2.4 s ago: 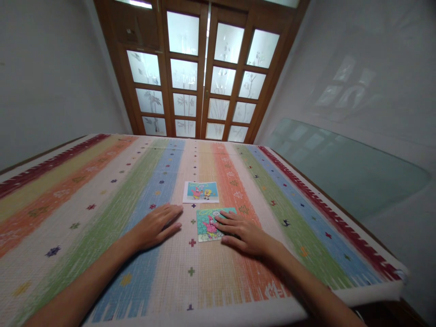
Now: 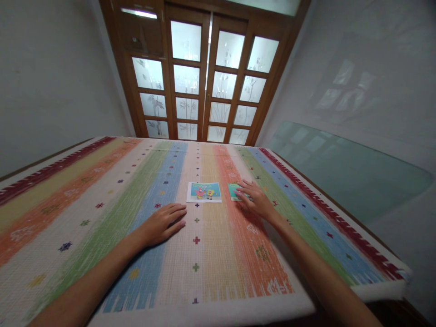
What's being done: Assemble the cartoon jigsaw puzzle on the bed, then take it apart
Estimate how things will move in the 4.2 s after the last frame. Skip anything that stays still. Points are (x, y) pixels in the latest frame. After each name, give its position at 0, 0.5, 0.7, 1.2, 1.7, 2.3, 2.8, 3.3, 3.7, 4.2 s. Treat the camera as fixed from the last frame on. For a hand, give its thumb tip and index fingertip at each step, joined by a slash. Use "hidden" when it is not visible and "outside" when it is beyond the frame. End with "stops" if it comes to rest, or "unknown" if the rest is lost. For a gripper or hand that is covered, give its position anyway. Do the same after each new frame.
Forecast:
left hand: (184, 223)/(190, 214) (189, 233)/(197, 216) (191, 237)/(200, 218) stops
right hand: (238, 195)/(233, 192) (216, 233)/(211, 216) (214, 239)/(210, 218) stops

